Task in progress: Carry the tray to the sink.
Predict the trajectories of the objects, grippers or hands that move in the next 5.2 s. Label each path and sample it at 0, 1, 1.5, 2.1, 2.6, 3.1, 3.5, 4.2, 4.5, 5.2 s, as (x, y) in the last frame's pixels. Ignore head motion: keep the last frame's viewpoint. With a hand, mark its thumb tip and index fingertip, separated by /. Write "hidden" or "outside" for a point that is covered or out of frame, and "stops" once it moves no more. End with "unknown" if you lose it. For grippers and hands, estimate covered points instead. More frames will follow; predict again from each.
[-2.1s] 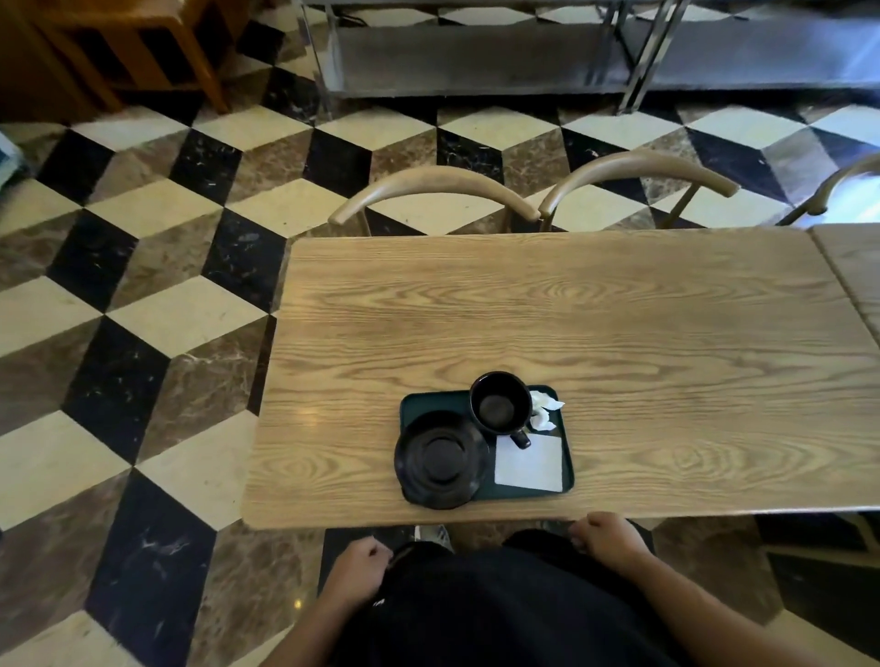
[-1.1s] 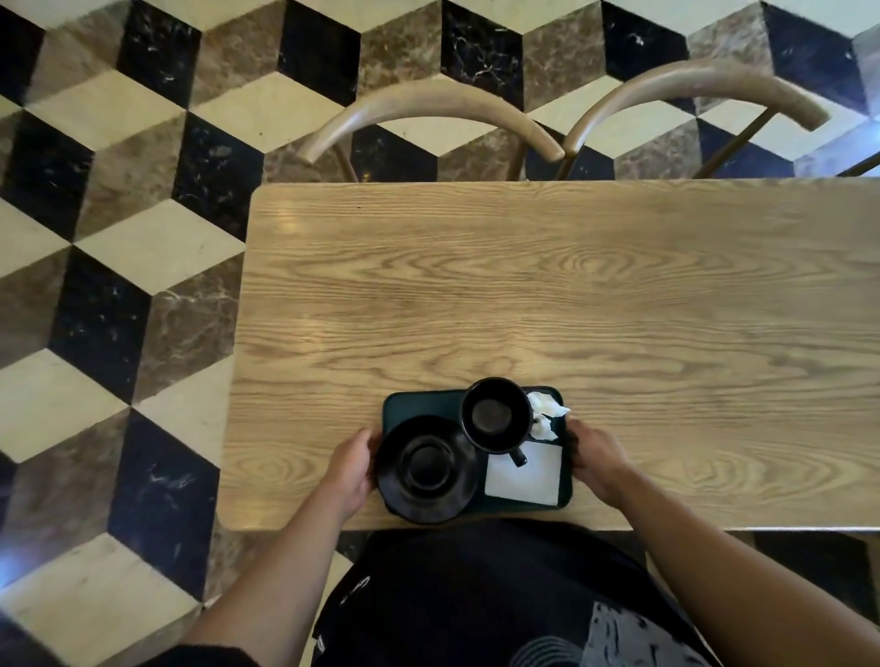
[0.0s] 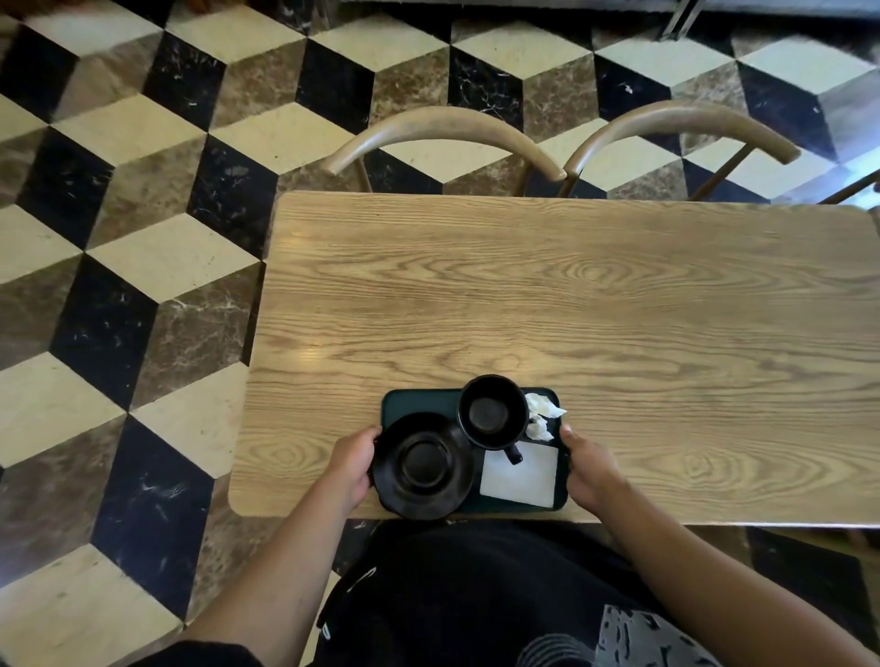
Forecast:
dark green tray with cup, saucer and napkins: (473, 450) (404, 529) (326, 607) outside outside (12, 533) outside (2, 270) (34, 215) (123, 85)
left hand: (380, 431)/(391, 435) (300, 591)/(322, 583) outside outside outside outside outside outside outside (45, 58)/(56, 66)
right hand: (558, 429)/(543, 430) (468, 459)/(457, 469) (374, 517)/(371, 529) (213, 587)/(200, 597) (141, 568)/(138, 575) (70, 446)/(83, 454) (63, 357)/(79, 366) (68, 236)/(77, 246) (99, 193)/(93, 196) (186, 64)/(175, 67)

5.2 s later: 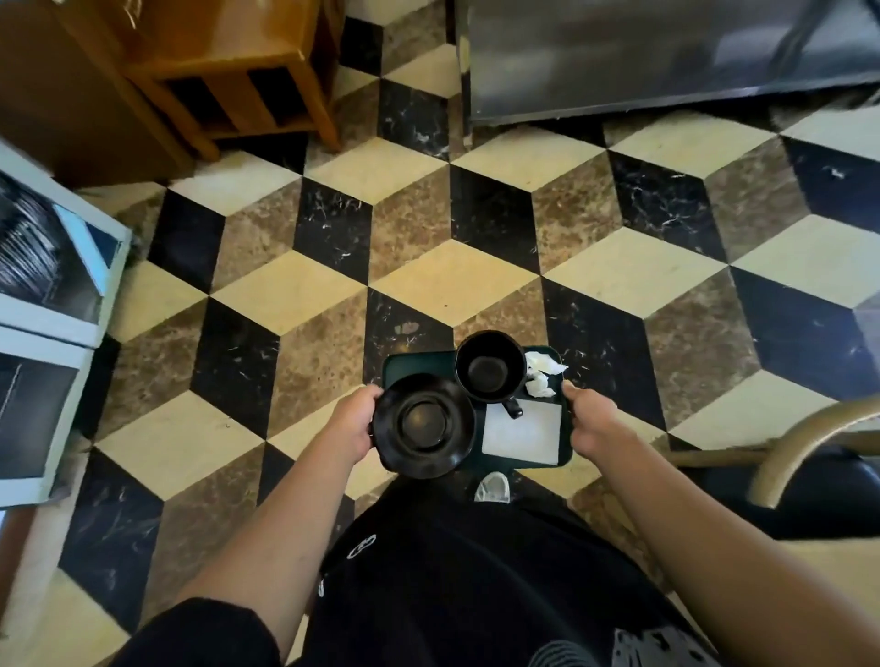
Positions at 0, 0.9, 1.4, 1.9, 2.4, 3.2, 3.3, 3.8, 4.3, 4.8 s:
dark green tray with cup, saucer and napkins: (476, 410) (505, 183) (528, 88) outside outside outside outside outside outside outside
left hand: (385, 393)/(392, 395) (433, 161)/(439, 165) (463, 67)/(470, 70) outside outside outside outside outside outside outside
right hand: (563, 382)/(546, 385) (580, 167)/(569, 171) (596, 66)/(587, 68) outside outside outside outside outside outside outside

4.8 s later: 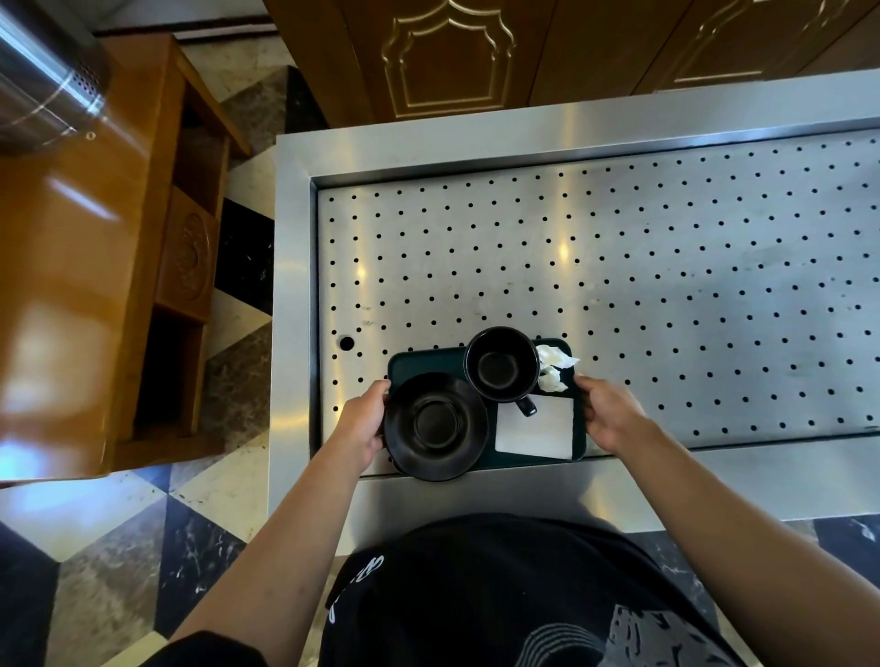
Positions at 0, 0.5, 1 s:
left hand: (389, 385)/(401, 398) (385, 407)/(393, 411) (380, 436)/(397, 438)
right hand: (571, 378)/(559, 380) (575, 381)/(565, 384) (585, 393)/(574, 397)

